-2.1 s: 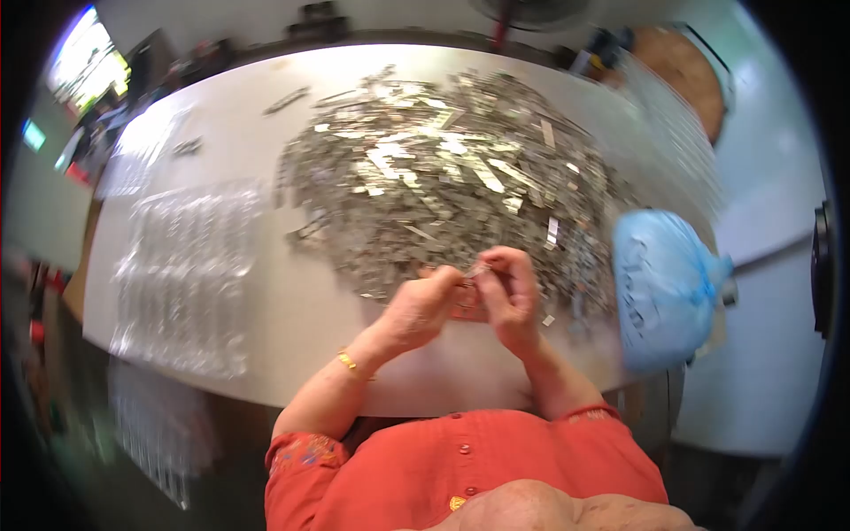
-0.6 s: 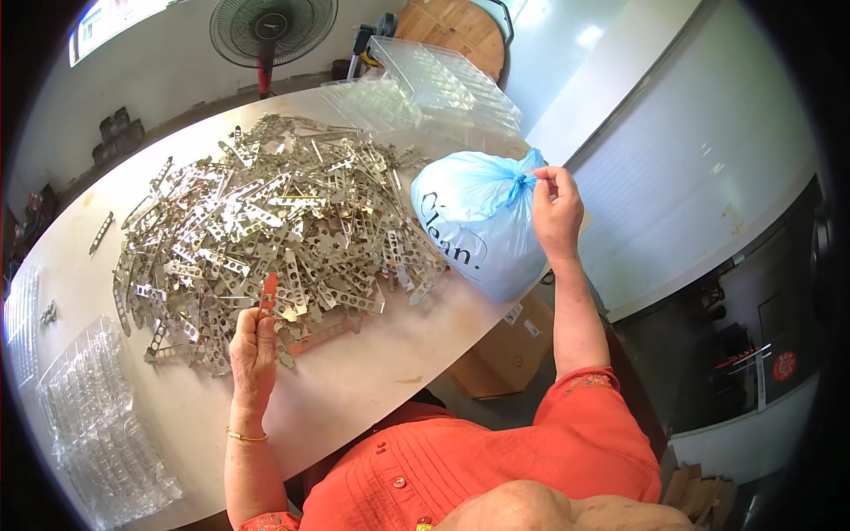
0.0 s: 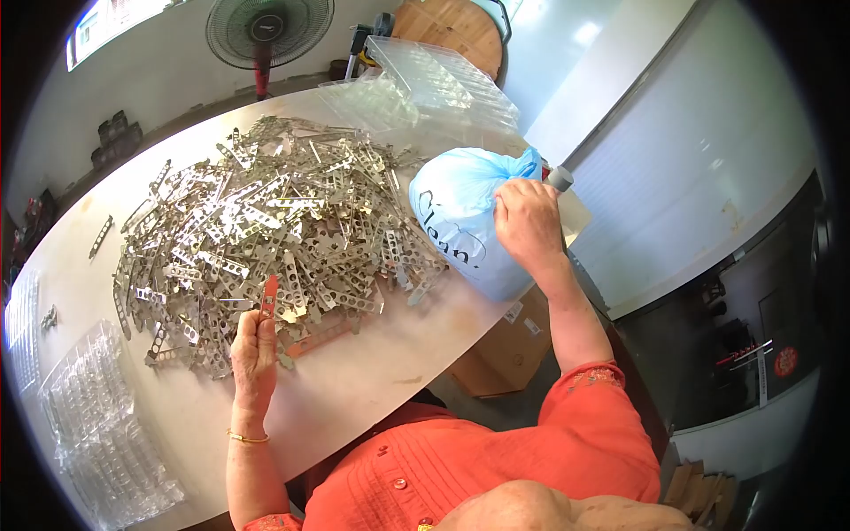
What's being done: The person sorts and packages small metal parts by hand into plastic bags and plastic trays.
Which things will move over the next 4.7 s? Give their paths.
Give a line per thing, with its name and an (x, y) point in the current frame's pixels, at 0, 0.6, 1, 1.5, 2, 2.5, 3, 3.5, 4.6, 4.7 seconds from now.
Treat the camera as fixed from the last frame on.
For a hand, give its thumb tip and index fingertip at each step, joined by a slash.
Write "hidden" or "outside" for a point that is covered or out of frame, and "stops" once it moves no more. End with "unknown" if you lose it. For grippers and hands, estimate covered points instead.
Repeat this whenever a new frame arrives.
perforated metal strip: (268, 307) (270, 308) (269, 307) (271, 308) (271, 307) (269, 307) (266, 306) (252, 301) (198, 299) (199, 298)
small clear plastic bag: hidden hidden hidden hidden hidden hidden (486, 184) (373, 224) (251, 274) (255, 278)
left hand: (271, 321)/(273, 323) (273, 320)/(275, 325) (273, 320)/(274, 326) (273, 321)/(276, 326) (274, 320)/(277, 326) (273, 320)/(275, 326) (270, 320)/(273, 323) (259, 320)/(267, 323) (207, 311)/(215, 304) (207, 311)/(215, 305)
right hand: (507, 200)/(505, 196) (479, 187)/(482, 187) (471, 200)/(478, 204) (491, 192)/(489, 194) (478, 194)/(476, 194) (473, 200)/(472, 200) (506, 176)/(502, 169) (388, 204)/(397, 212) (280, 259)/(281, 258) (275, 266)/(274, 261)

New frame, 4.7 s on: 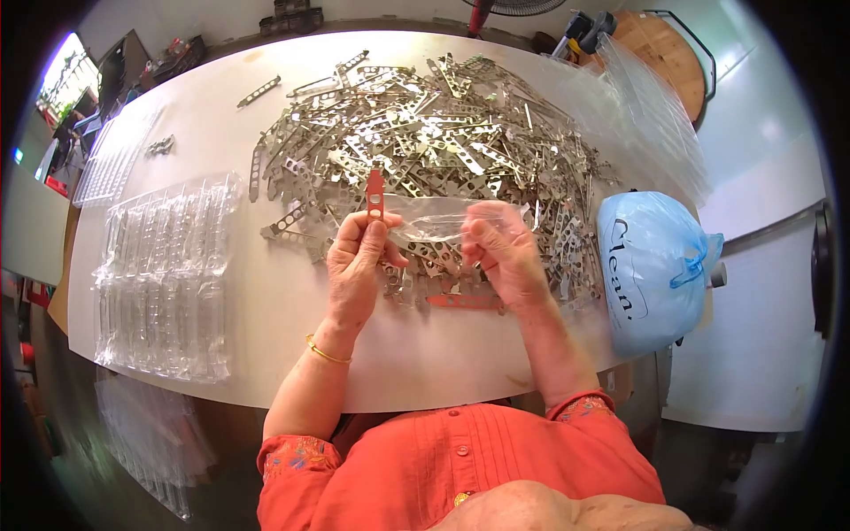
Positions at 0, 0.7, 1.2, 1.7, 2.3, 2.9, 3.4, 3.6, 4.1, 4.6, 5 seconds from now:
perforated metal strip: (376, 206) (388, 210) (402, 220) (397, 218) (405, 223) (402, 221) (405, 223) (403, 222) (417, 232) (426, 240) (404, 222)
small clear plastic bag: (454, 219) (483, 228) (484, 237) (484, 239) (484, 244) (487, 244) (485, 245) (488, 244) (496, 256) (495, 267) (489, 256)
left hand: (379, 223)/(391, 221) (390, 229)/(402, 228) (403, 237)/(413, 231) (399, 235)/(409, 230) (403, 238)/(412, 236) (402, 236)/(414, 237) (404, 240)/(416, 239) (403, 239)/(412, 238) (413, 247)/(422, 241) (420, 252)/(427, 251) (403, 240)/(413, 242)
right hand: (484, 219)/(479, 212) (504, 225)/(495, 224) (497, 230)/(494, 234) (496, 237)/(497, 234) (485, 243)/(483, 239) (493, 239)/(497, 240) (485, 245)/(488, 241) (488, 242)/(495, 238) (474, 248)/(474, 235) (468, 256)/(476, 261) (470, 253)/(477, 256)

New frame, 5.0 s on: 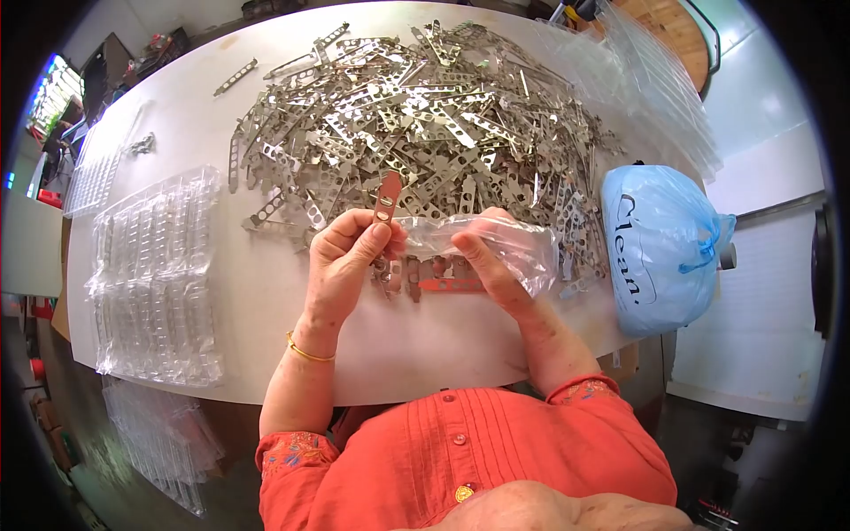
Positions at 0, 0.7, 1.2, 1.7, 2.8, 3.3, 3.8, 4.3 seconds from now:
perforated metal strip: (384, 207) (396, 214) (395, 215) (394, 214) (390, 217) (393, 215) (402, 218) (405, 221)
small clear plastic bag: (481, 242) (473, 235) (477, 238) (481, 232) (485, 226) (479, 211) stops
left hand: (384, 227)/(396, 228) (392, 233)/(401, 225) (387, 233)/(400, 226) (390, 231)/(400, 223) (384, 232)/(396, 234) (386, 234)/(395, 235) (396, 237)/(405, 235) (401, 239)/(407, 239)
right hand: (459, 239)/(468, 241) (464, 234)/(475, 228) (463, 239)/(467, 238) (476, 226)/(463, 233) (483, 221)/(473, 218) (497, 215)/(482, 216) (527, 204)/(496, 205) (510, 207)/(500, 202)

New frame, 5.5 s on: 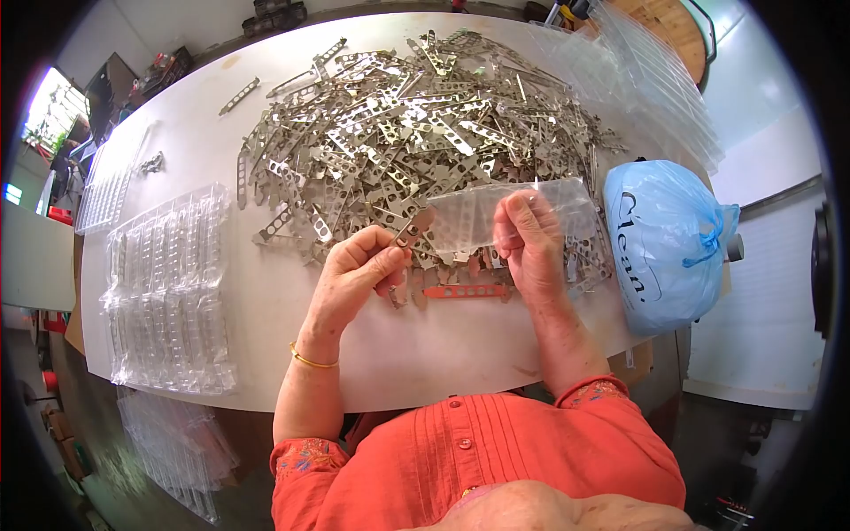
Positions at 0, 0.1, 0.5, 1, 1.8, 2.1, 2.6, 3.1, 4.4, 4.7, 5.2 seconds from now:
perforated metal strip: (410, 232) (409, 231) (424, 236) (424, 252) (444, 266) (452, 263) (449, 259) (461, 253) (448, 241) (464, 241) (455, 250)
small clear plastic bag: (507, 216) (505, 217) (492, 228) (480, 245) (495, 263) (488, 261) (472, 256) (475, 253) (453, 244) (459, 252) (456, 261)
left hand: (401, 248)/(408, 256) (402, 249)/(409, 257) (414, 258)/(416, 250) (423, 273)/(424, 256) (427, 284)/(434, 253) (434, 273)/(431, 268) (427, 273)/(424, 266) (442, 277)/(438, 255) (428, 265)/(429, 262) (414, 272)/(431, 250) (427, 277)/(433, 273)
right hand: (518, 200)/(511, 208) (514, 201)/(508, 209) (490, 215)/(488, 220) (453, 257)/(456, 244) (430, 280)/(439, 278) (422, 294)/(436, 288) (436, 274)/(443, 263) (425, 290)/(430, 273) (455, 249)/(457, 242) (481, 224)/(476, 229) (476, 226)/(470, 234)

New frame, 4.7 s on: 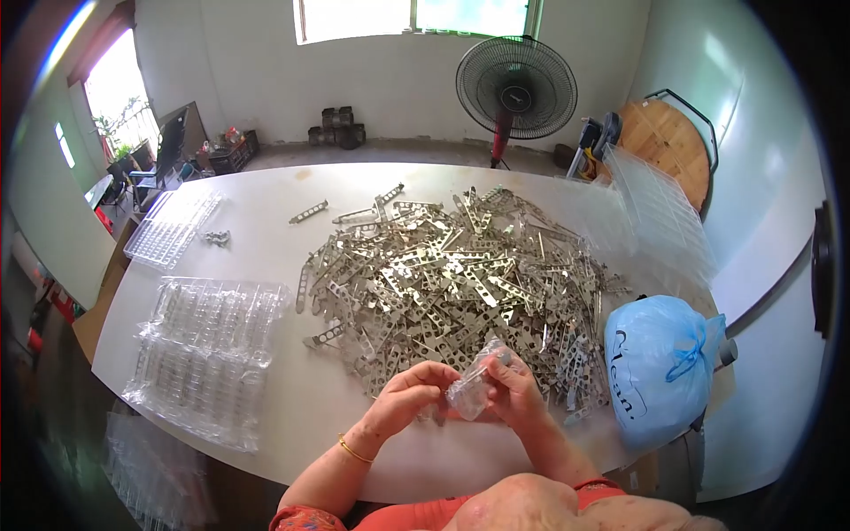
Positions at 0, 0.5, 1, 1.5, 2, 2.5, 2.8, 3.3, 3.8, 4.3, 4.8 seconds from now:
perforated metal strip: (482, 370) (474, 378) (490, 360) (497, 367) (487, 377) (441, 432) (421, 445) (144, 360) (156, 356) stops
small clear plastic bag: (478, 378) (474, 387) (484, 365) (498, 369) (485, 386) (440, 430) (423, 444) (144, 359) (155, 353) stops
left hand: (443, 389)/(457, 375) (451, 394)/(456, 392) (423, 368)/(424, 365) (454, 375)/(448, 371) (436, 395)/(427, 399) (423, 432)/(419, 428) (403, 443)/(402, 442) (147, 376)/(143, 375) (151, 369)/(150, 367) (154, 374)/(154, 371) (157, 373)/(157, 370)
right hand: (497, 359)/(493, 363) (493, 361)/(488, 366) (514, 350)/(513, 350) (500, 356)/(497, 355) (482, 374)/(475, 366) (434, 429)/(433, 423) (425, 441)/(422, 424) (399, 473)/(395, 467) stops

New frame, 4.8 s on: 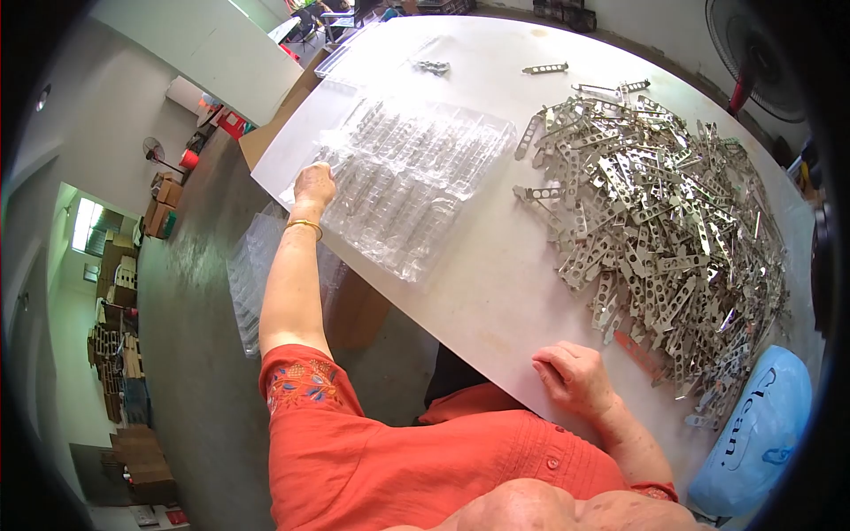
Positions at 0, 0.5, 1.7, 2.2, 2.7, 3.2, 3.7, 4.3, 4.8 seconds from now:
perforated metal strip: (335, 167) (307, 175) hidden hidden hidden hidden hidden hidden hidden
small clear plastic bag: (335, 165) (307, 175) hidden hidden hidden hidden hidden hidden hidden
perforated metal strip: hidden hidden hidden hidden hidden hidden hidden (725, 206) (663, 243)
left hand: (329, 179)/(330, 177) (430, 190)/(414, 156) (527, 334)/(522, 283) (533, 324)/(534, 278) (654, 232)/(653, 232) (648, 265)/(650, 264) (649, 270)/(650, 267) (648, 260)/(647, 257) (659, 213)/(667, 221)
right hand: (542, 364)/(544, 361) (541, 366)/(543, 361) (539, 364)/(545, 358) (543, 369)/(549, 366) (655, 339)/(663, 337) (723, 206)/(726, 192) (716, 206)/(715, 198) (727, 213)/(729, 213) (679, 249)/(673, 253)

